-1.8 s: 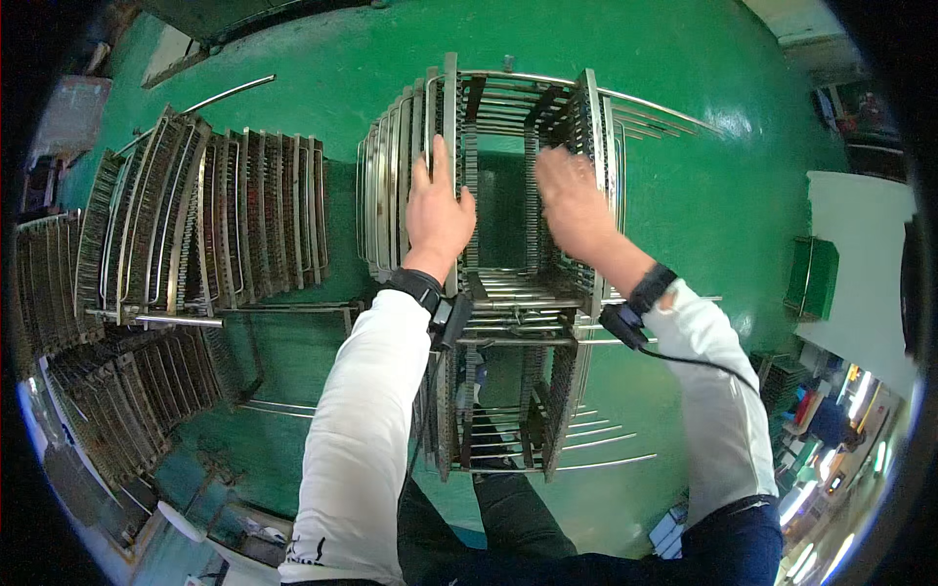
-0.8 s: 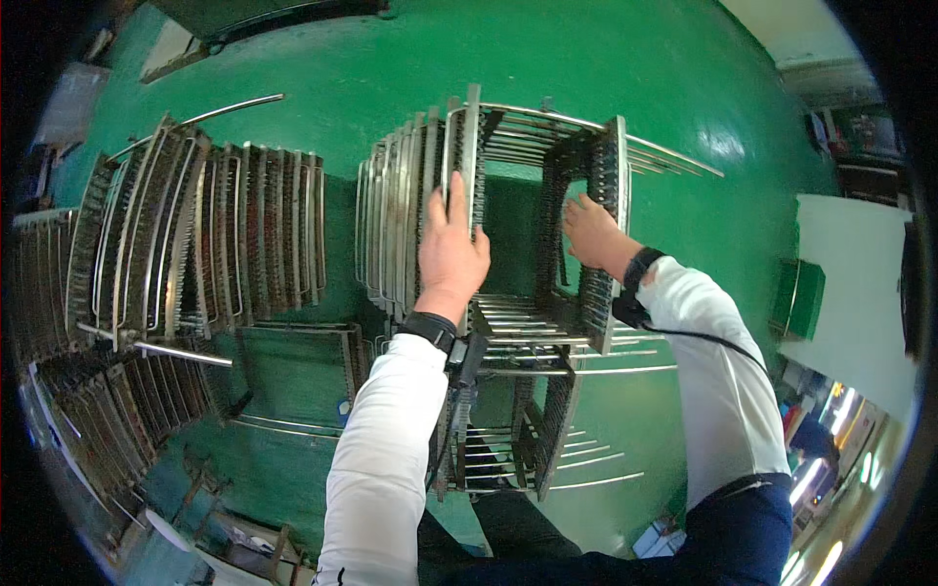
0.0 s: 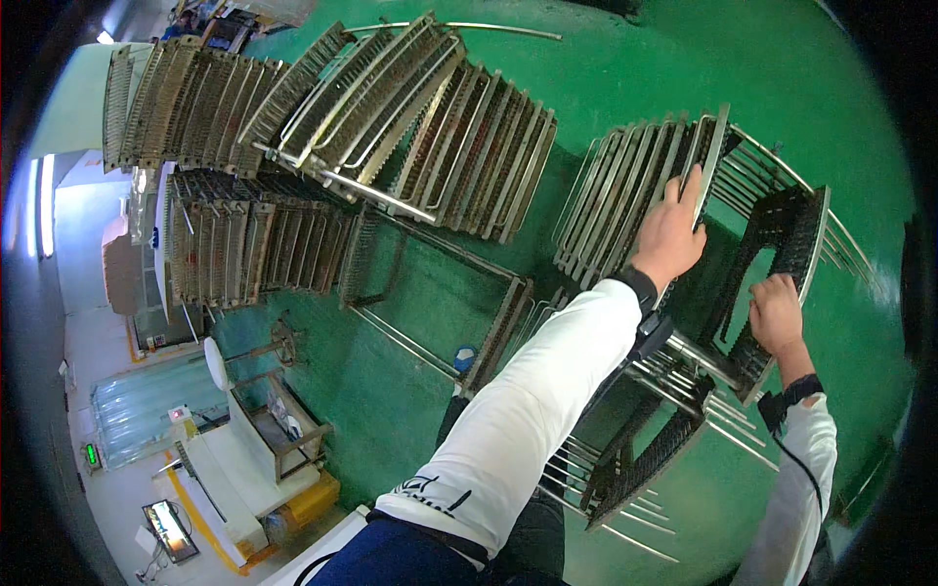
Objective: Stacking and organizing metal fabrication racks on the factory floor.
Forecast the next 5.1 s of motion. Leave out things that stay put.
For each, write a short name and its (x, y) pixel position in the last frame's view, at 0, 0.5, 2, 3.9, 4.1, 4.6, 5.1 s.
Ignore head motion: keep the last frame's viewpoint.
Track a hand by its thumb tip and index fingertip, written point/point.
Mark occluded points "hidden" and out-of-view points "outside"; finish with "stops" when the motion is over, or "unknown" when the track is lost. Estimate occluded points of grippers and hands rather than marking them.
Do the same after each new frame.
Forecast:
slotted metal rack with long rods: (432, 300) (432, 300) (421, 300) (343, 326) (352, 337) (508, 482) (586, 475)
left hand: (702, 230)/(692, 166) (471, 374)/(467, 363) (443, 375)/(441, 380) (274, 316)/(276, 330) (285, 339)/(284, 355) (419, 444)/(414, 464) (489, 451)/(480, 473)
right hand: (756, 304)/(757, 298) (707, 291)/(706, 282) (500, 246)/(500, 240) (400, 373)/(415, 374) (391, 393)/(408, 389) (577, 539)/(580, 549) (627, 523)/(630, 538)

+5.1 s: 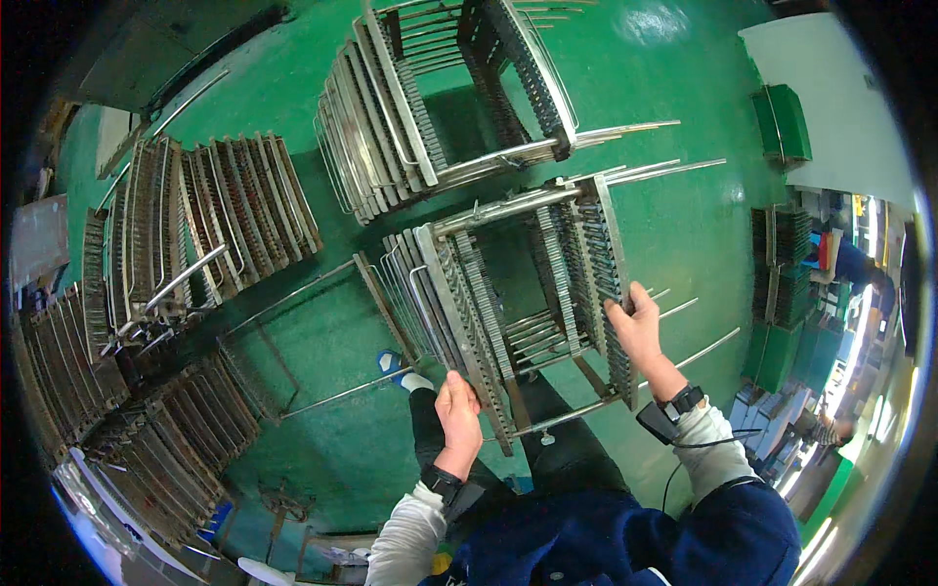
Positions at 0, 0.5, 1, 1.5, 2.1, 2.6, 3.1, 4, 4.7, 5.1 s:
slotted metal rack with long rods: (531, 305) (528, 306) (550, 254) (497, 38) (507, 119) (386, 386) (270, 468) outside outside outside
left hand: (450, 373)/(466, 396) (450, 372)/(468, 395) (430, 375)/(459, 408) (358, 47)/(385, 92) (393, 196)/(421, 236) (275, 446)/(303, 450) (243, 524)/(263, 528) outside outside outside
right hand: (611, 302)/(629, 308) (604, 321)/(617, 302) (660, 287)/(659, 256) (589, 45)/(582, 33) (622, 139)/(608, 115) (579, 371)/(587, 325) (383, 448)/(388, 399) (297, 577)/(276, 561) outside outside/(157, 580)

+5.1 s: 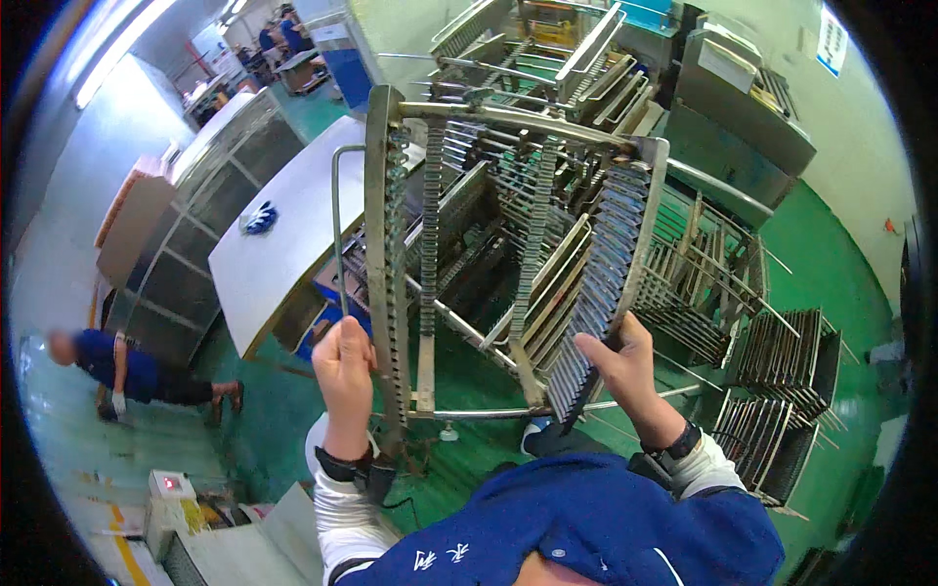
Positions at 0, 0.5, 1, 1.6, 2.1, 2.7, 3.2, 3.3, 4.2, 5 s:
slotted metal rack with long rods: (498, 271) (486, 196) (483, 216) (482, 235) (483, 235) (486, 233) (484, 224) (483, 221) (621, 224) (757, 315)
left hand: (347, 320)/(362, 358) (386, 174)/(382, 205) (428, 186)/(417, 202) (423, 213)/(416, 230) (423, 215)/(418, 229) (419, 222)/(415, 238) (412, 222)/(414, 240) (411, 221)/(413, 238) (450, 259)/(462, 258) (663, 259)/(654, 284)
right hand: (581, 341)/(588, 315) (549, 251)/(553, 252) (523, 253)/(524, 257) (504, 283)/(517, 285) (498, 292)/(521, 289) (495, 298)/(530, 286) (490, 293)/(526, 283) (490, 293)/(525, 280) (644, 362)/(685, 325) (766, 415)/(776, 406)

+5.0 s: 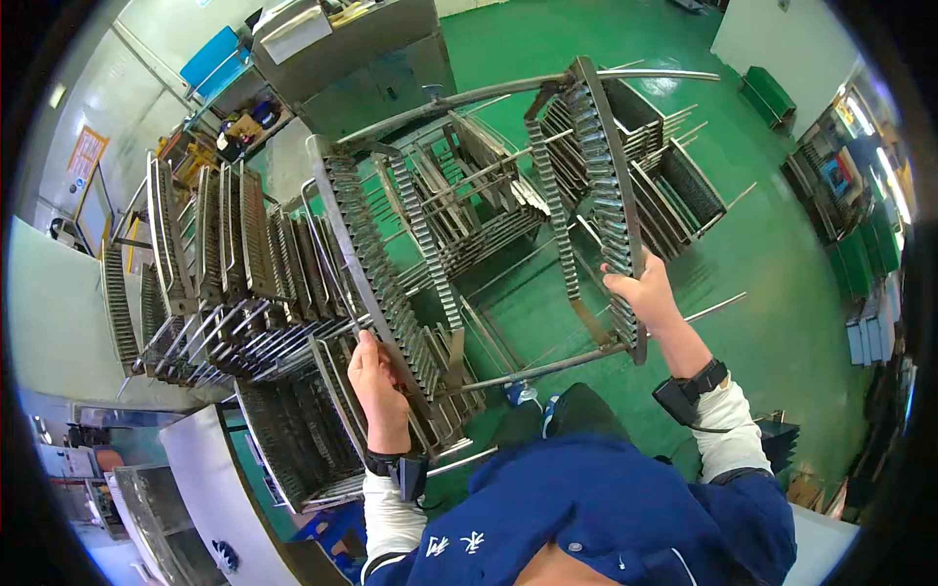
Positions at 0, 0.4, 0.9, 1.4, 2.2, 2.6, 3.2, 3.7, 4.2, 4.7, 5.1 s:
slotted metal rack with long rods: (484, 242) (465, 189) (443, 110) (445, 104) (561, 250) (548, 277) (543, 278) (537, 285) (542, 287) (541, 294) (541, 297)
left hand: (359, 334)/(379, 359) (355, 279)/(372, 305) (348, 185)/(362, 205) (360, 188)/(376, 209) (497, 312)/(512, 326) (484, 336)/(491, 350) (483, 332)/(490, 345) (485, 349)/(489, 358) (486, 361)/(466, 357) (483, 373)/(473, 369) (479, 389)/(472, 388)
right hand: (608, 279)/(609, 255) (588, 213)/(586, 198) (546, 117)/(543, 110) (538, 111)/(535, 106) (649, 264)/(646, 256) (620, 273)/(615, 268) (610, 268)/(608, 265) (605, 278)/(608, 270) (609, 269)/(613, 245) (613, 275)/(618, 248) (620, 282)/(620, 263)

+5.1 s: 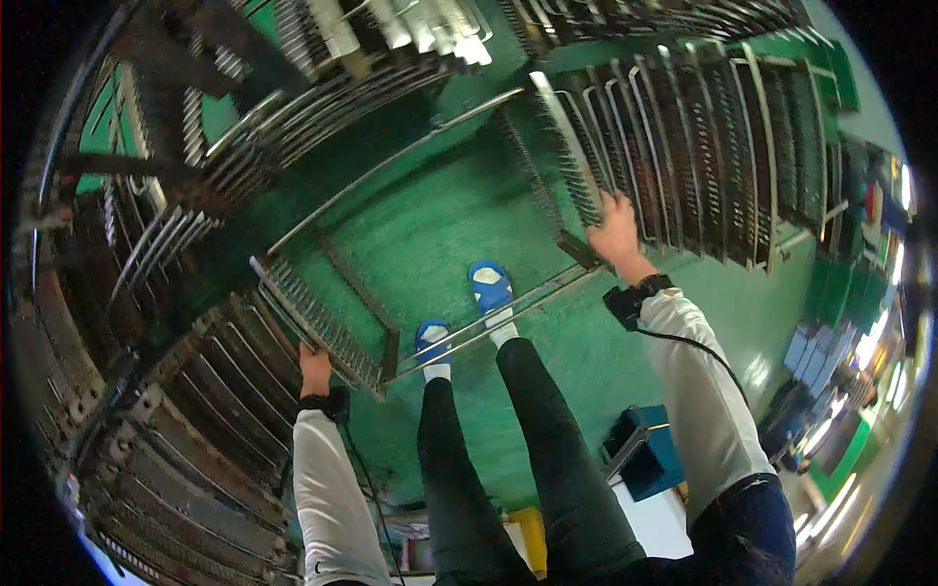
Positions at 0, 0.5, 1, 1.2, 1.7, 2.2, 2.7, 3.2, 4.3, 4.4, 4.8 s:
slotted metal rack with long rods: (440, 242) (462, 273) (479, 308) (500, 333) (633, 354) (673, 378) (673, 378) (673, 378) hidden hidden hidden
slotted metal rack with side handle: (440, 242) (450, 265) (456, 293) (478, 319) (625, 347) (666, 375) (666, 375) (666, 375) hidden hidden hidden
left hand: (342, 347)/(334, 338) (339, 388)/(327, 381) (307, 383)/(298, 369) (296, 371)/(294, 355) (535, 333)/(518, 314) (518, 414)/(509, 405) (452, 461)/(443, 461) (402, 497)/(403, 482) (145, 429)/(159, 399) (151, 444)/(165, 413) (70, 439)/(80, 404)
right hand: (609, 231)/(622, 193) (595, 278)/(610, 253) (585, 327)/(603, 311) (581, 366)/(600, 352) (652, 414)/(657, 410) (533, 462)/(531, 460) (591, 485)/(588, 484) (626, 462)/(629, 462) (801, 40)/(780, 41) (801, 22)/(781, 24) unknown

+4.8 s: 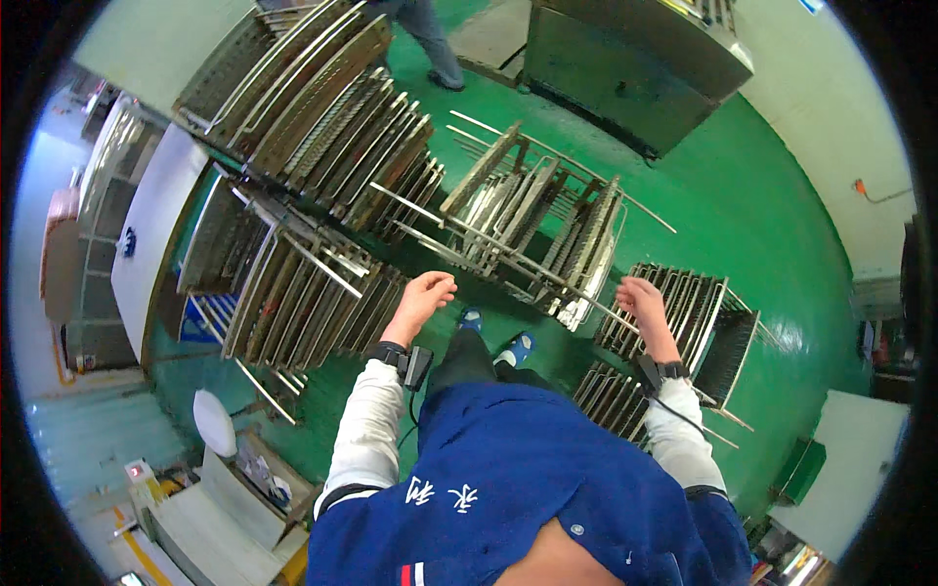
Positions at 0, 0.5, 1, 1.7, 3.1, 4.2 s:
slotted metal rack with long rods: (535, 212) (535, 212) (542, 210) (568, 153) outside (226, 36)
left hand: (449, 281)/(452, 279) (472, 189)/(466, 190) (484, 187)/(469, 187) (475, 144)/(458, 146) (206, 45)/(195, 42) (171, 39)/(167, 34)
right hand: (629, 282)/(624, 279) (600, 255)/(601, 254) (605, 245)/(604, 247) (660, 222)/(651, 234) outside (255, 30)/(251, 42)

